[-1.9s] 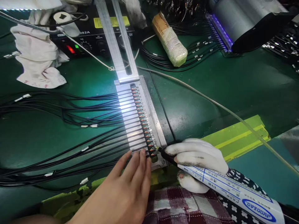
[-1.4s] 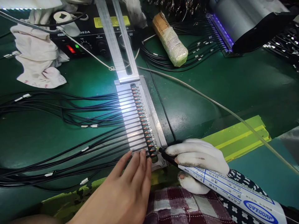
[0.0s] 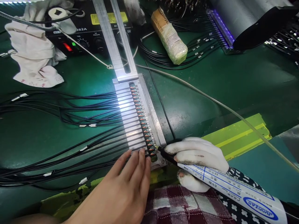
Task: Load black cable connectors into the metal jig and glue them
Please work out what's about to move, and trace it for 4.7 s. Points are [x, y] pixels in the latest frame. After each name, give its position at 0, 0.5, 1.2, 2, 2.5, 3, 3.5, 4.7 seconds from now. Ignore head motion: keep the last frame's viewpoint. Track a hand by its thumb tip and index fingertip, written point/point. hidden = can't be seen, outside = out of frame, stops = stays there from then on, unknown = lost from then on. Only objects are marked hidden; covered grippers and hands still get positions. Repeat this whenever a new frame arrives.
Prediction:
glue dispenser pen with white label: [228, 185] [235, 187] [230, 194] [232, 195] [231, 193] [229, 193] [232, 201] [234, 203]
left hand: [148, 187]/[154, 164] [149, 189]/[154, 165] [150, 193]/[156, 169] [152, 193]/[156, 168] [151, 192]/[156, 167] [151, 194]/[156, 168] [154, 198]/[156, 169] [155, 199]/[157, 174]
right hand: [178, 173]/[176, 165] [185, 173]/[182, 165] [177, 181]/[176, 169] [181, 180]/[179, 172] [179, 180]/[178, 171] [178, 177]/[176, 168] [181, 185]/[179, 175] [181, 188]/[180, 176]

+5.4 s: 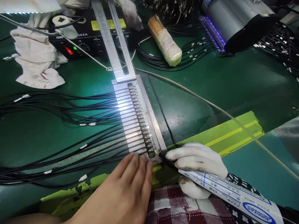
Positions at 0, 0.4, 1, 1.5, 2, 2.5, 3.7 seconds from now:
glue dispenser pen with white label: hidden hidden [222, 185] hidden hidden [226, 190] hidden
right hand: [180, 180]/[176, 171] [178, 180]/[176, 169] [177, 178]/[175, 167] [178, 181]/[176, 169] [179, 179]/[177, 169] [178, 182]/[176, 171] [258, 118]/[238, 112]

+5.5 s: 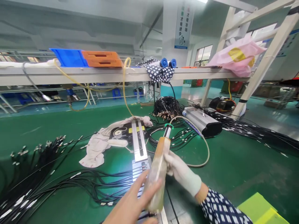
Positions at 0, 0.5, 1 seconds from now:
glue dispenser pen with white label: [167, 134] [161, 134] [156, 134]
tape-wrapped pen holder: [158, 174] [163, 163] [169, 152]
metal jig with hinged lid: [141, 169] [143, 175] [126, 178]
left hand: [155, 219]/[154, 181] [130, 191]/[127, 172] [130, 191]/[127, 173]
right hand: [163, 153]/[158, 154] [139, 127]/[140, 123] [133, 113]/[139, 113]

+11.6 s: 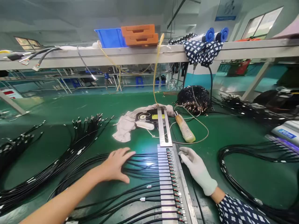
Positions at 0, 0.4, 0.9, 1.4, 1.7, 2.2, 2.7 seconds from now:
bundle of black cables: [105, 161] [121, 165] [124, 147] [105, 162] stops
bundle of black cables: [128, 202] [128, 202] [128, 202] [128, 202] [130, 215] [141, 216] [132, 198]
left hand: [133, 179]/[136, 154] [127, 170]/[122, 167] [132, 152]/[123, 159] [122, 183]/[123, 170] outside/[124, 212] [140, 206]/[128, 222] [128, 196]/[113, 209]
right hand: [180, 153]/[178, 149] [179, 155]/[176, 152] [177, 157]/[174, 152] [177, 157]/[174, 154] stops

